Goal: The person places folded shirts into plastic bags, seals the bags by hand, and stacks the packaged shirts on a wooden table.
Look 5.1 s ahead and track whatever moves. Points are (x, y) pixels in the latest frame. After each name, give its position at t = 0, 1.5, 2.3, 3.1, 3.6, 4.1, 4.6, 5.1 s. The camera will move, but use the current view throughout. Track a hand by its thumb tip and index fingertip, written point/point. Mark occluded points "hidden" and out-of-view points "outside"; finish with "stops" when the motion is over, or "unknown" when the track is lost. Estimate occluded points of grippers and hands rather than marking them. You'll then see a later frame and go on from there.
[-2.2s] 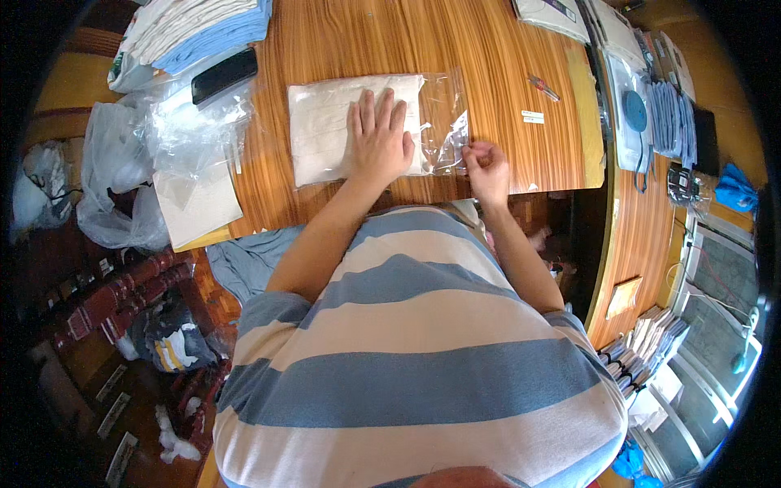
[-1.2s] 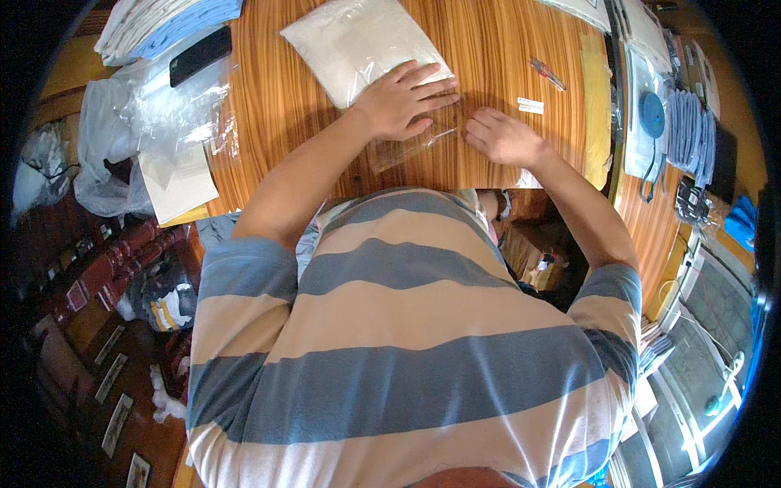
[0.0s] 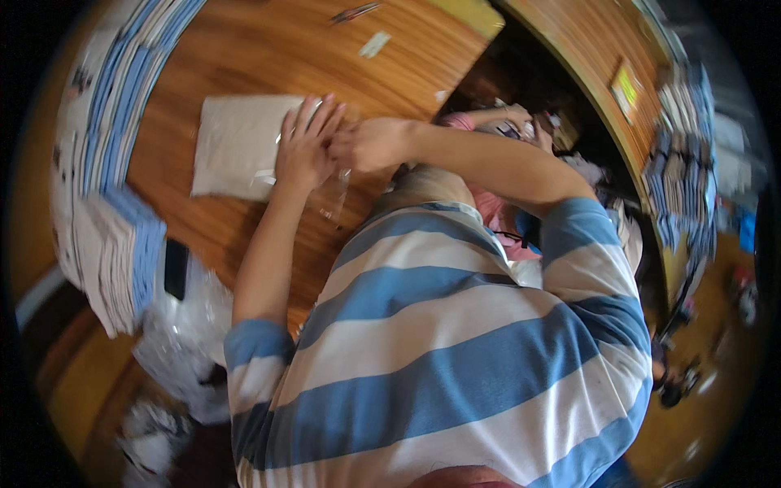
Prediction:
cream folded shirt in clear plastic bag: (259, 146) (263, 142) (258, 146) (264, 155) (281, 171) (265, 158) (264, 154) (258, 153)
left hand: (335, 146)/(343, 104) (343, 129)/(348, 100) (342, 132)/(346, 100) (347, 224)/(320, 190) (327, 256)/(321, 245) (254, 200)/(263, 203) (258, 185)/(240, 187) (290, 166)/(256, 151)
right hand: (357, 162)/(350, 157) (373, 190)/(358, 187) (386, 216)/(365, 214) (399, 176)/(351, 158) (380, 162)/(374, 157) (304, 105)/(319, 105) (299, 106)/(316, 109) (272, 127)/(251, 100)

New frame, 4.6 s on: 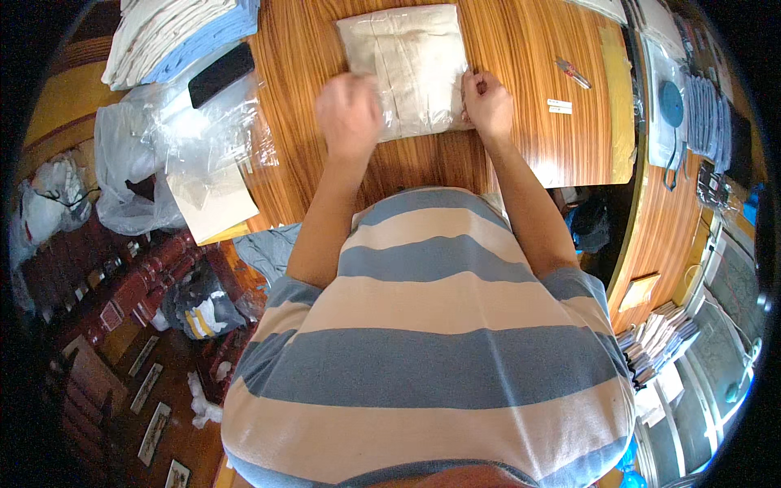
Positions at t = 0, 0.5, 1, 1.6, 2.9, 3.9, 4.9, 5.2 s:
cream folded shirt in clear plastic bag: (406, 73) (405, 67) (415, 78) (417, 69) (424, 85) (393, 111) (431, 83) (568, 47)
left hand: (380, 90)/(365, 74) (413, 104)/(407, 65) (423, 85)/(409, 47) (433, 84)/(423, 51) (414, 118)/(395, 70) (311, 98)/(345, 92) (371, 110)/(366, 91) (556, 9)/outside
right hand: (467, 74)/(470, 88) (438, 65)/(449, 30) (422, 76)/(428, 43) (427, 82)/(428, 45) (410, 58)/(407, 32) (476, 153)/(474, 142) (462, 110)/(510, 66) (541, 90)/(545, 49)

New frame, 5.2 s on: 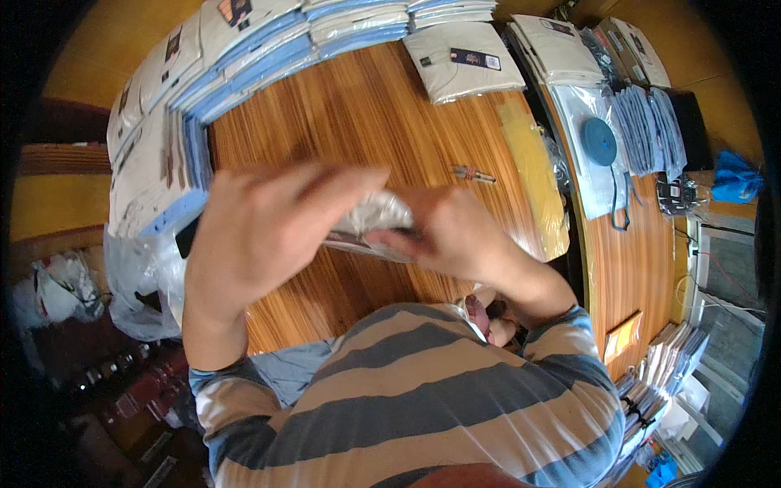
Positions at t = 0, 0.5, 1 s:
cream folded shirt in clear plastic bag: (370, 222) (454, 58) (464, 60)
left hand: (336, 206)/(362, 173) (422, 73)/(407, 65) (435, 133)/(412, 108)
right hand: (384, 249)/(386, 203) (485, 53)/(505, 47) (514, 71)/(523, 67)

